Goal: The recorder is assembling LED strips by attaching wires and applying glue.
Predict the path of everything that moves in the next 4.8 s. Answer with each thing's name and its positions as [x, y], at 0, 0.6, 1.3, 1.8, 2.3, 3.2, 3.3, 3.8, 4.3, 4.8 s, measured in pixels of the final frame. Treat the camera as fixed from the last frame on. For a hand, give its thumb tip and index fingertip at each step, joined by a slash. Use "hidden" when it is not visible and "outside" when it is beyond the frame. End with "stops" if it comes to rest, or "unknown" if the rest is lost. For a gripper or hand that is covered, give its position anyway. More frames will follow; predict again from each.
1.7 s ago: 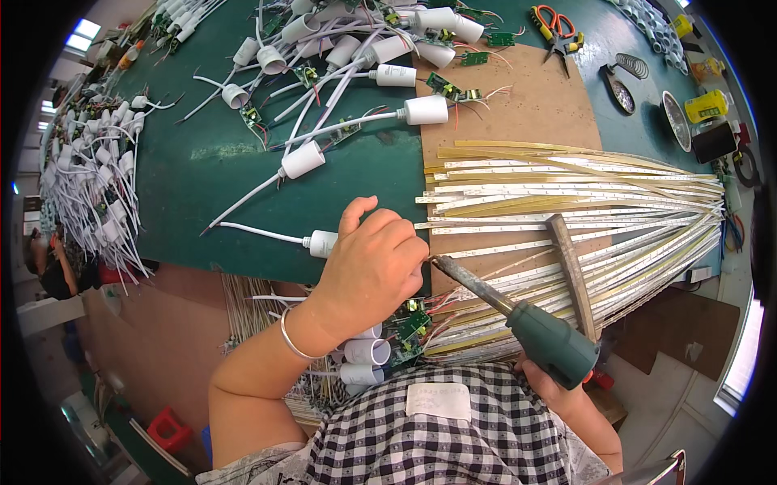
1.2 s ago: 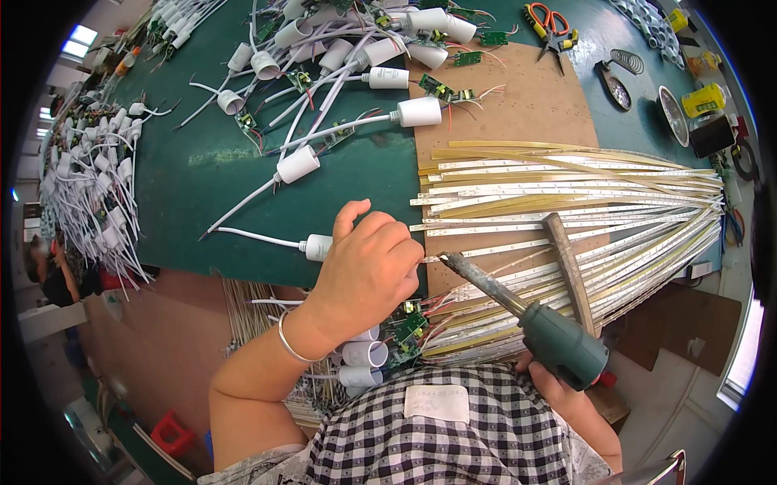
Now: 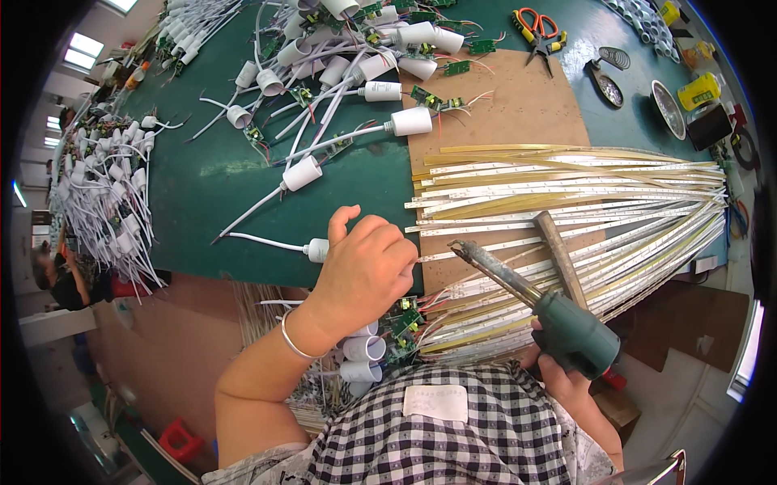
green soldering gun: [571, 329] [583, 315] [579, 313] [563, 319] [565, 233] [524, 221] [524, 221] [545, 223] [570, 323] [545, 320]
white lamp socket with cable and circuit board: [302, 173] [302, 173] [302, 173] [316, 198] stops
left hand: [402, 264]/[405, 264] [384, 261]/[389, 251] [277, 148]/[278, 142] [394, 245]/[401, 238] [406, 246]/[406, 241] [401, 248]/[401, 243] stops
right hand: [537, 365]/[545, 316] [551, 346]/[554, 309] [547, 346]/[550, 309] [532, 353]/[543, 305] [539, 280]/[538, 219] [482, 267]/[492, 212] [482, 267]/[493, 212] [503, 269]/[501, 222] [538, 360]/[537, 309] [521, 352]/[518, 324]

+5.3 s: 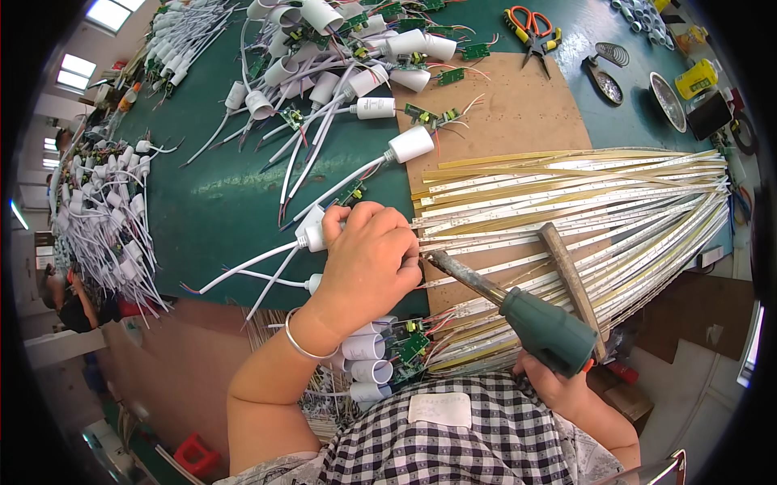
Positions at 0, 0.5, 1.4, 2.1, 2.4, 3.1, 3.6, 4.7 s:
white lamp socket with cable and circuit board: [313, 236] [314, 237] [317, 238] [316, 237] [316, 238] [313, 238] [310, 243] [310, 269]
right hand: [519, 364]/[518, 342] [529, 362]/[529, 345] [527, 363]/[526, 342] [519, 363]/[517, 342] [518, 363]/[518, 342] [532, 358]/[532, 336] stops

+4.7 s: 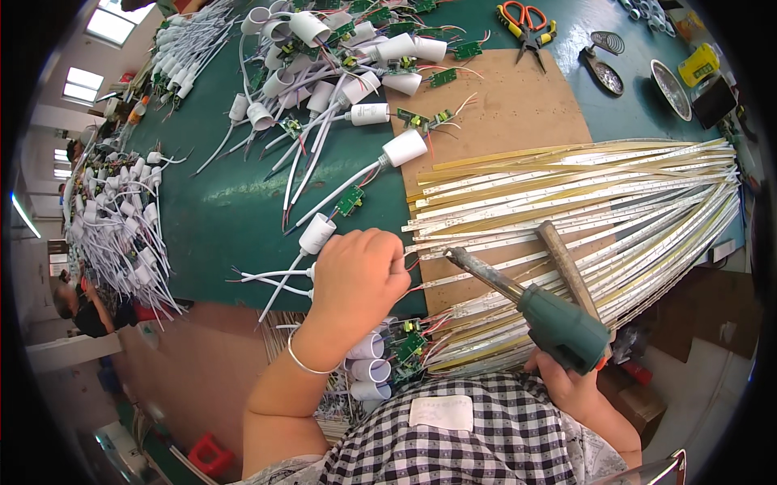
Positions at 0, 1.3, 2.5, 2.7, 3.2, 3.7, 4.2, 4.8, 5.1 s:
green soldering gun: [560, 326] [549, 330] [596, 325] [596, 324] [602, 314] [608, 310] [617, 306] [691, 308] [709, 313]
long metal weight bar: [571, 276] [571, 276] [571, 276] [571, 276] [571, 276] [571, 276] [580, 293] [588, 310] [582, 301]
white lamp socket with cable and circuit board: [313, 272] [322, 268] [323, 271] [323, 275] [330, 273] stops
left hand: [395, 264]/[393, 261] [409, 263]/[409, 261] [410, 261]/[409, 262] [412, 270]/[411, 271] [419, 286]/[420, 276] [413, 275]/[424, 266] [417, 270]/[428, 258] [552, 273]/[579, 263] [553, 269]/[575, 263]
right hand: [536, 357]/[534, 334] [523, 366]/[522, 347] [566, 359]/[571, 313] [565, 359]/[570, 313] [568, 347]/[579, 300] [574, 345]/[583, 298] [590, 341]/[592, 295] [671, 324]/[676, 289] [693, 326]/[696, 293]

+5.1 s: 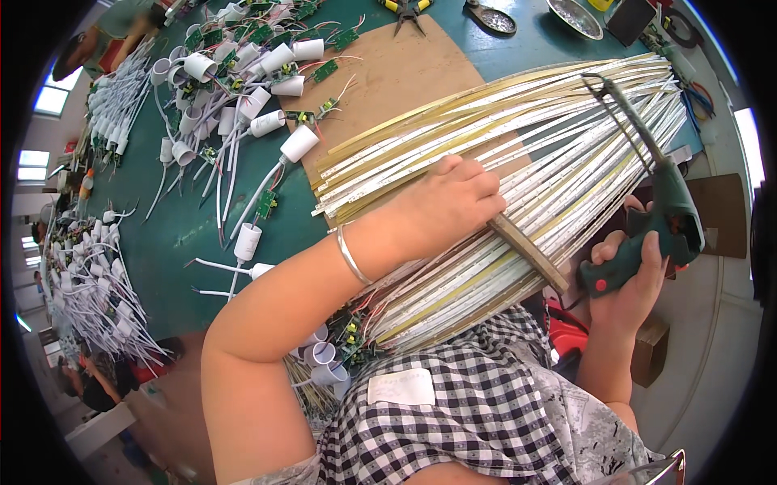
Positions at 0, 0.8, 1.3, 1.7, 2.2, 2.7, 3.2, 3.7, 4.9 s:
green soldering gun: [670, 216] [655, 206] [627, 181] [624, 185] [582, 201] [530, 246] [509, 258] [498, 267] [487, 279]
long metal weight bar: [516, 239] [435, 143] stops
white lamp socket with cable and circuit board: [246, 241] [246, 241] [246, 241] [244, 247] [242, 255] [253, 256] [252, 256] [246, 257] hidden
left hand: [476, 216]/[499, 204] [408, 237]/[426, 176] [426, 270]/[439, 202] [286, 193]/[273, 181] [309, 221]/[309, 215] [334, 252]/[329, 248] [331, 254]/[329, 251] [325, 254]/[324, 255] unknown
right hand: [653, 234]/[649, 200] [639, 223]/[630, 189] [611, 207]/[604, 174] [609, 208]/[602, 178] [562, 235]/[558, 198] [508, 291]/[499, 247] [490, 303]/[482, 254] [481, 317]/[470, 267] [473, 321]/[465, 303]

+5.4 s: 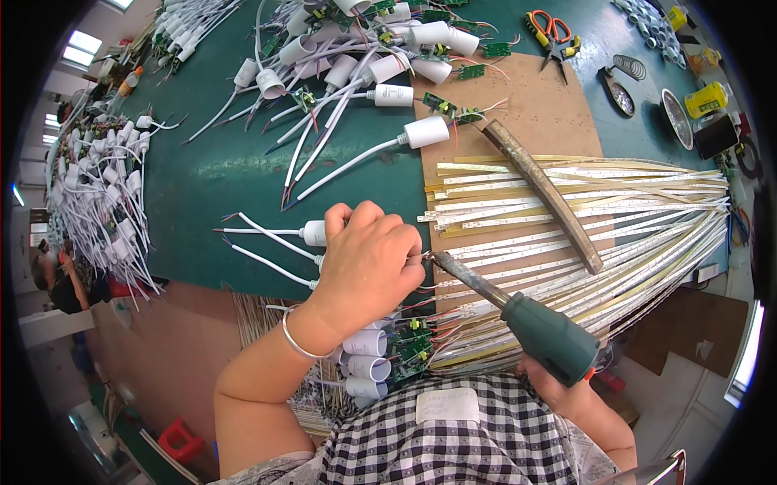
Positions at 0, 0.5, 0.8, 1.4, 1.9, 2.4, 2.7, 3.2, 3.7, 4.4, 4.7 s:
green soldering gun: [545, 336] [564, 338] [556, 337] [554, 336] [554, 334] [546, 338] [551, 340] [596, 331] [617, 327] [624, 320] [626, 317]
left hand: [404, 262]/[404, 261] [404, 262]/[404, 261] [406, 260]/[403, 262] [408, 259]/[408, 260] [407, 258]/[407, 258] [408, 258]/[410, 259] [408, 260]/[410, 258] [407, 258]/[409, 257] [414, 232]/[421, 218] [440, 137]/[459, 127] [438, 138]/[445, 136]
right hand: [517, 371]/[517, 348] [529, 372]/[530, 354] [524, 373]/[526, 352] [525, 372]/[526, 353] [525, 371]/[525, 352] [519, 374]/[517, 352] [520, 372]/[519, 351] [562, 361]/[566, 316] [584, 351]/[588, 308] [594, 343]/[601, 302] [595, 341]/[600, 301]

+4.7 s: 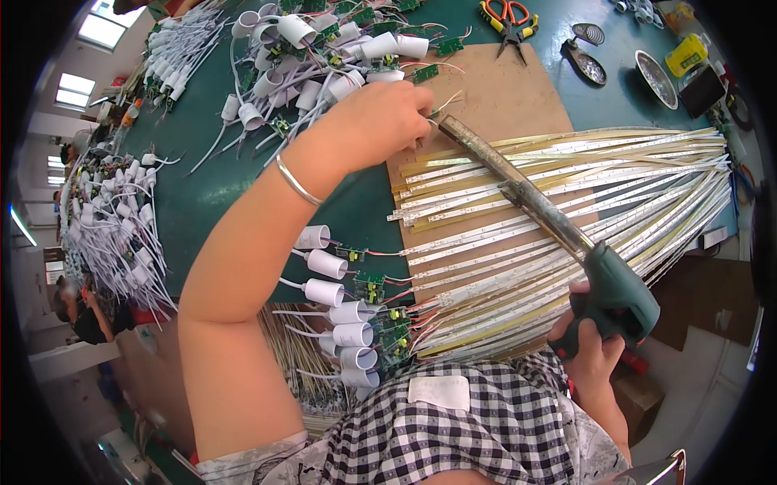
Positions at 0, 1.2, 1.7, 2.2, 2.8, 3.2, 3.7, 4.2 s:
green soldering gun: [617, 293] [530, 211] [521, 218] [519, 216] [519, 217] [525, 219] [552, 334] [541, 333]
left hand: [406, 141]/[412, 138] [396, 269]/[400, 262] [396, 267]/[399, 261] [395, 268]/[394, 264] stops
right hand: [583, 321]/[588, 279] [513, 259]/[501, 205] [493, 262]/[492, 210] [490, 260]/[492, 209] [488, 260]/[492, 210] [498, 261]/[496, 213] [523, 365]/[521, 340] [517, 366]/[515, 335]

